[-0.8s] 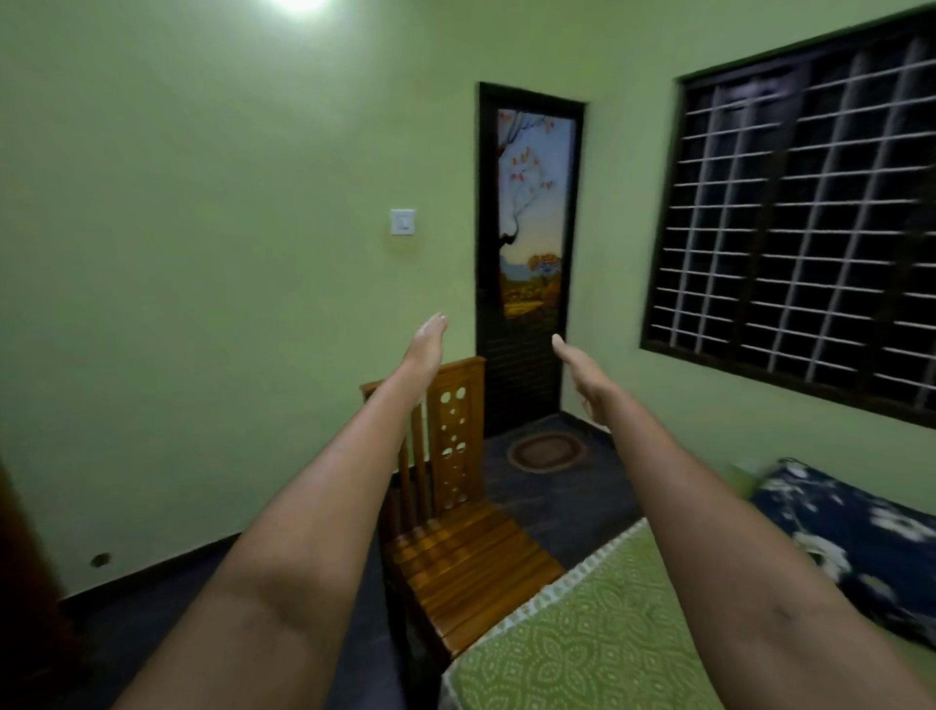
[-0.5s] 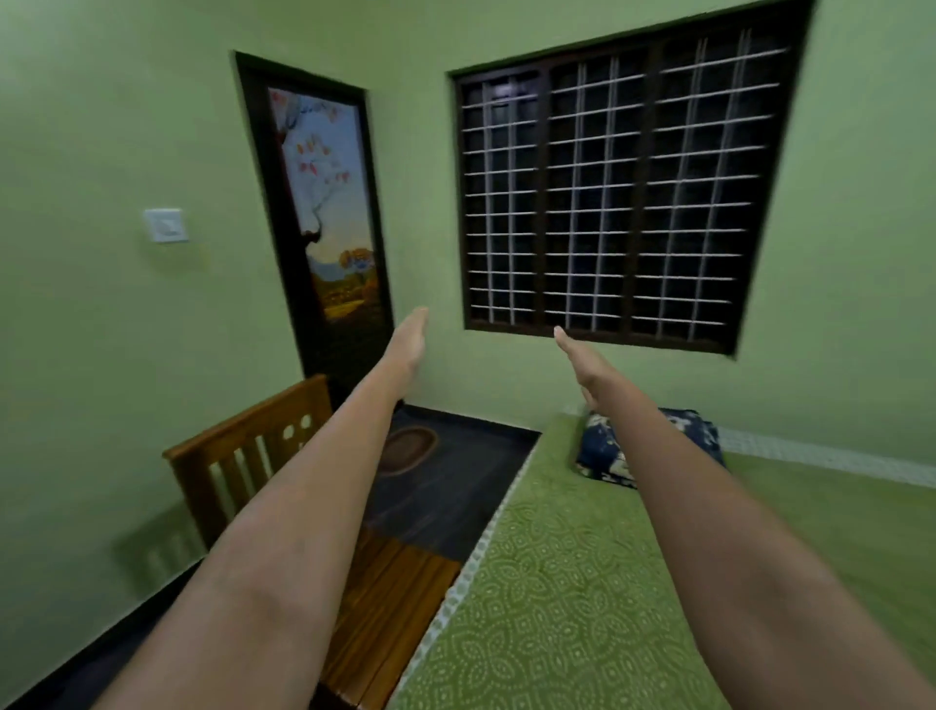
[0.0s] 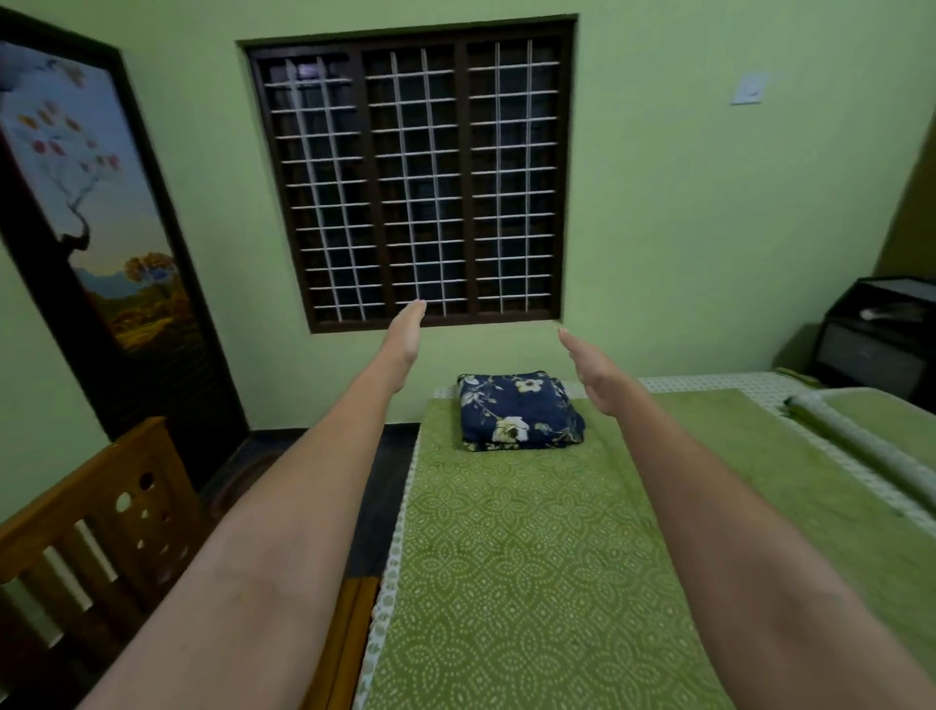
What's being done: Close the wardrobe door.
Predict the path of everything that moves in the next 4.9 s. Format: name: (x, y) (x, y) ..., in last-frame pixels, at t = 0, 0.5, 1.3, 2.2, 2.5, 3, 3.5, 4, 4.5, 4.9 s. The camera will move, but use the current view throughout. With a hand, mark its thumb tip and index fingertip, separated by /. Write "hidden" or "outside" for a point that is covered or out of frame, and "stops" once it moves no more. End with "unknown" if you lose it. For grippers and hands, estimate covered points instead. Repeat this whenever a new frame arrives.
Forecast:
left hand: (419, 304)/(417, 303) (664, 294)/(662, 297) outside unknown
right hand: (558, 330)/(564, 339) (831, 337)/(836, 354) outside unknown

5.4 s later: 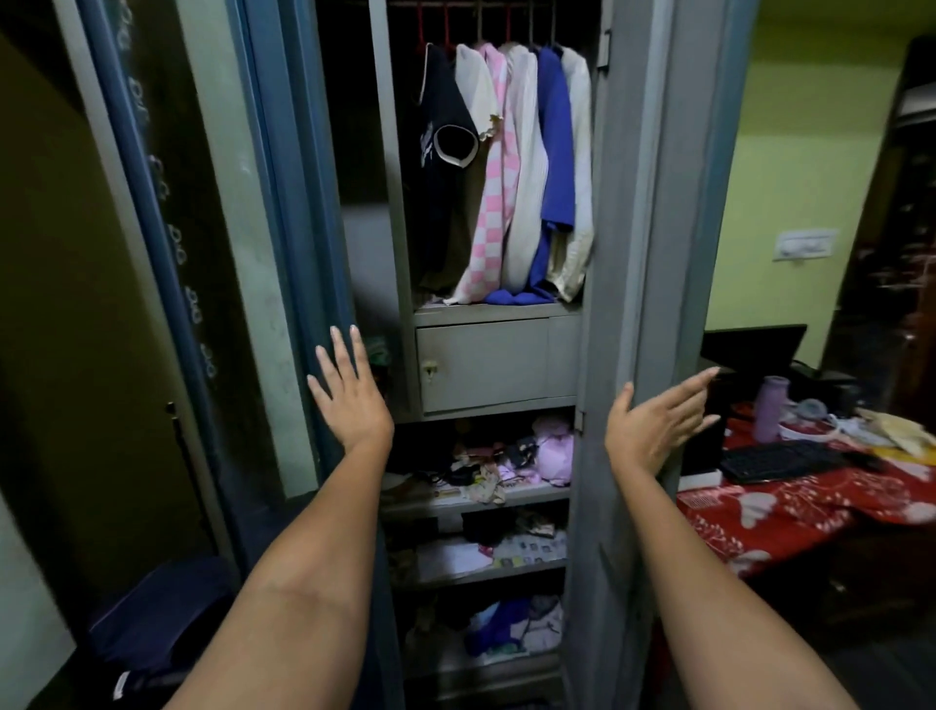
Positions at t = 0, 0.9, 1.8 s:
blue wardrobe door with mirror: (252, 329) (295, 336) (328, 328)
plain blue metal wardrobe door: (648, 337) (522, 331) (507, 339)
left hand: (363, 402)/(343, 330) (414, 382)/(377, 343) (444, 346)/(415, 319)
right hand: (634, 383)/(719, 377) (447, 399)/(473, 364) (445, 435)/(459, 421)

